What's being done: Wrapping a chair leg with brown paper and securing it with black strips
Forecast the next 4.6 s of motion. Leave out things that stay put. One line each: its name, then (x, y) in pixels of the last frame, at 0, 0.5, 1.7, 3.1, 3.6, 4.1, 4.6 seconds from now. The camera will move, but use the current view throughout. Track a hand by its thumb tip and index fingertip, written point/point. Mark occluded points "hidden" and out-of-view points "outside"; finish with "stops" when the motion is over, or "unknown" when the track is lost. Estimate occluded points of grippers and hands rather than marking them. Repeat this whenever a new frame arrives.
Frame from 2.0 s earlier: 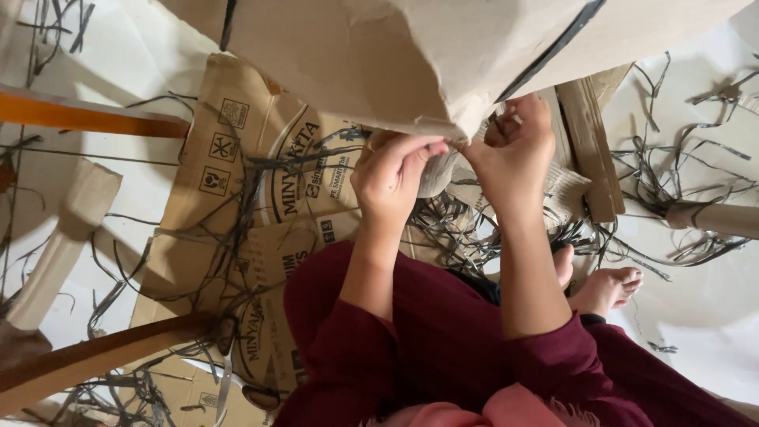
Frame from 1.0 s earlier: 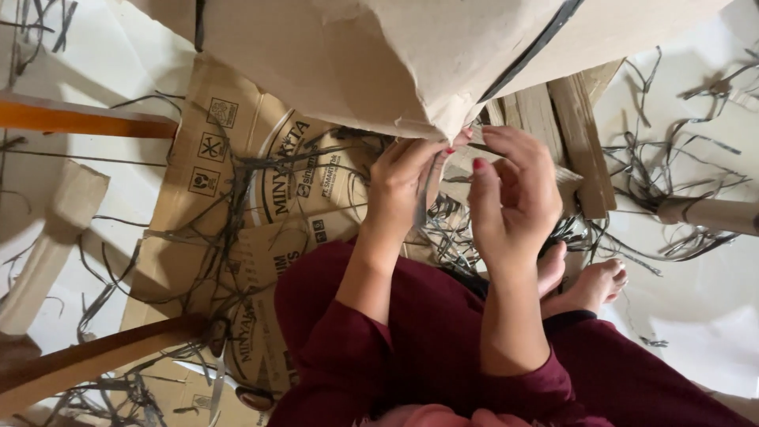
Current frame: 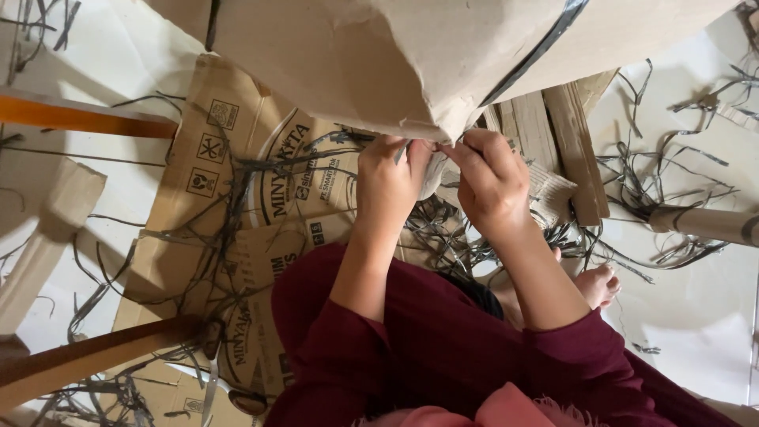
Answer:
black plastic strip: (436, 147) (457, 150) (435, 143) (455, 150) (452, 145) (492, 112) (487, 115)
left hand: (435, 126)/(423, 131) (457, 154)/(456, 148) (391, 122)/(373, 103) (436, 130)/(434, 117) (432, 142)/(400, 116) (429, 141)/(389, 112) (429, 142)/(389, 96)
right hand: (462, 145)/(449, 151) (464, 146)/(458, 158) (470, 153)/(480, 153) (452, 144)/(459, 152) (462, 136)/(455, 143) (449, 136)/(447, 130) (442, 147)/(448, 143)

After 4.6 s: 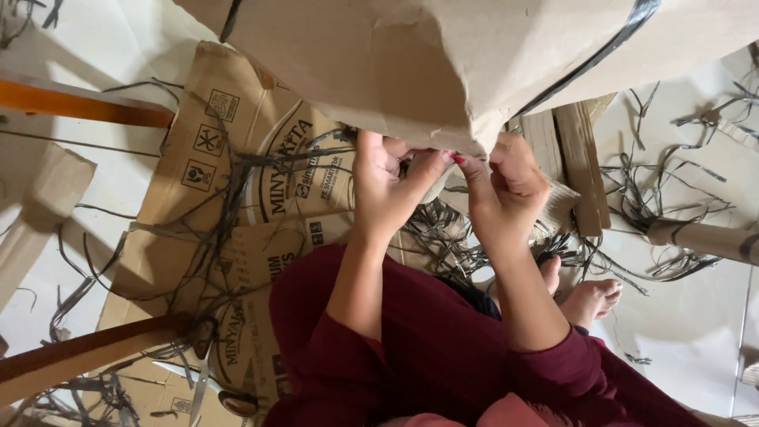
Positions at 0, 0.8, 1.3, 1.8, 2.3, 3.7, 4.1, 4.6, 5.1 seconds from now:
black plastic strip: hidden hidden (461, 197) (508, 162) (507, 156) (496, 161) (470, 158) (463, 157) (465, 162)
left hand: (448, 150)/(409, 99) (421, 187)/(418, 175) (432, 217)/(435, 216) (413, 202)/(415, 195) (425, 148)/(411, 156) (388, 129)/(396, 132) (384, 181)/(385, 178) (393, 176)/(395, 138) (410, 187)/(420, 190)
right hand: (459, 154)/(466, 151) (500, 178)/(513, 163) (465, 205)/(469, 199) (533, 175)/(528, 172) (505, 136)/(499, 147) (484, 144)/(485, 157) (473, 163)/(474, 154) (471, 155)/(468, 156) (453, 164)/(472, 156)

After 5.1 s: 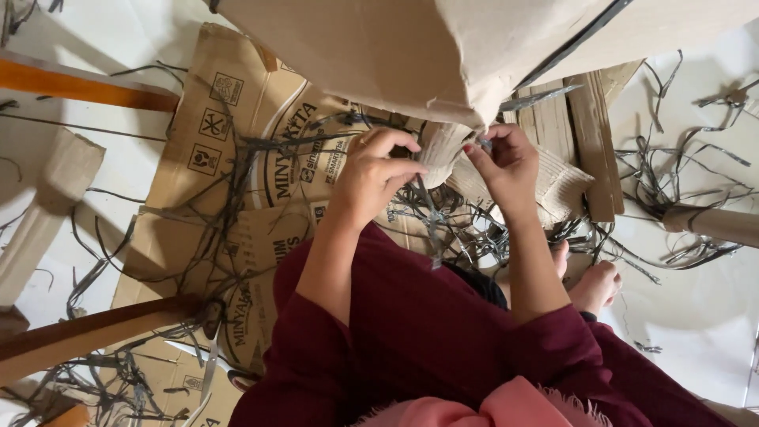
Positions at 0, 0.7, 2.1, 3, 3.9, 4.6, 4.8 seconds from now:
black plastic strip: (472, 140) (470, 153) (455, 162) (446, 159) (440, 158) (432, 151) (439, 153)
left hand: (414, 167)/(425, 169) (459, 154)/(467, 148) (439, 168)/(447, 180) (439, 178)/(439, 179) (392, 135)/(396, 145) (425, 160)/(415, 145) (424, 154)/(425, 153)
right hand: (460, 143)/(480, 134) (464, 161)/(461, 164) (447, 165)/(446, 151) (457, 155)/(454, 165) (479, 187)/(464, 188) (469, 161)/(457, 163) (473, 176)/(460, 179)

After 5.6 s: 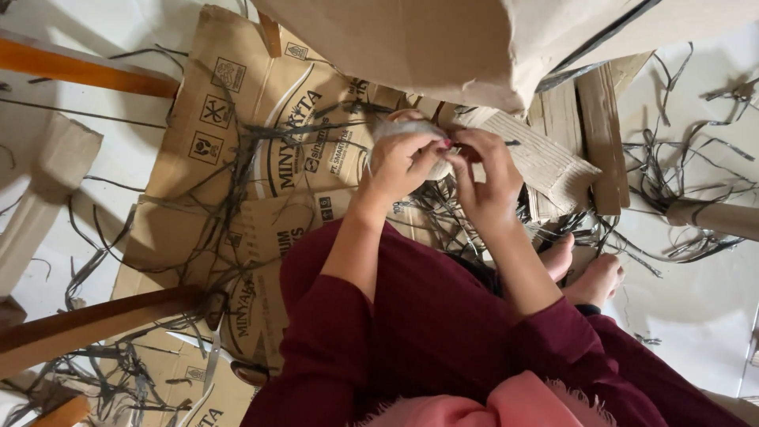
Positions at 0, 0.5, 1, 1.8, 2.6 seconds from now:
black plastic strip: (451, 144) (440, 132) (442, 133) (443, 141) (430, 140)
left hand: (448, 137)/(453, 134) (439, 153)/(428, 123) (440, 144)/(430, 114) (444, 151)/(425, 123) (383, 148)/(371, 143)
right hand: (447, 151)/(458, 134) (456, 140)/(448, 138) (453, 145)/(449, 146) (445, 151)/(448, 150) (492, 137)/(482, 145)

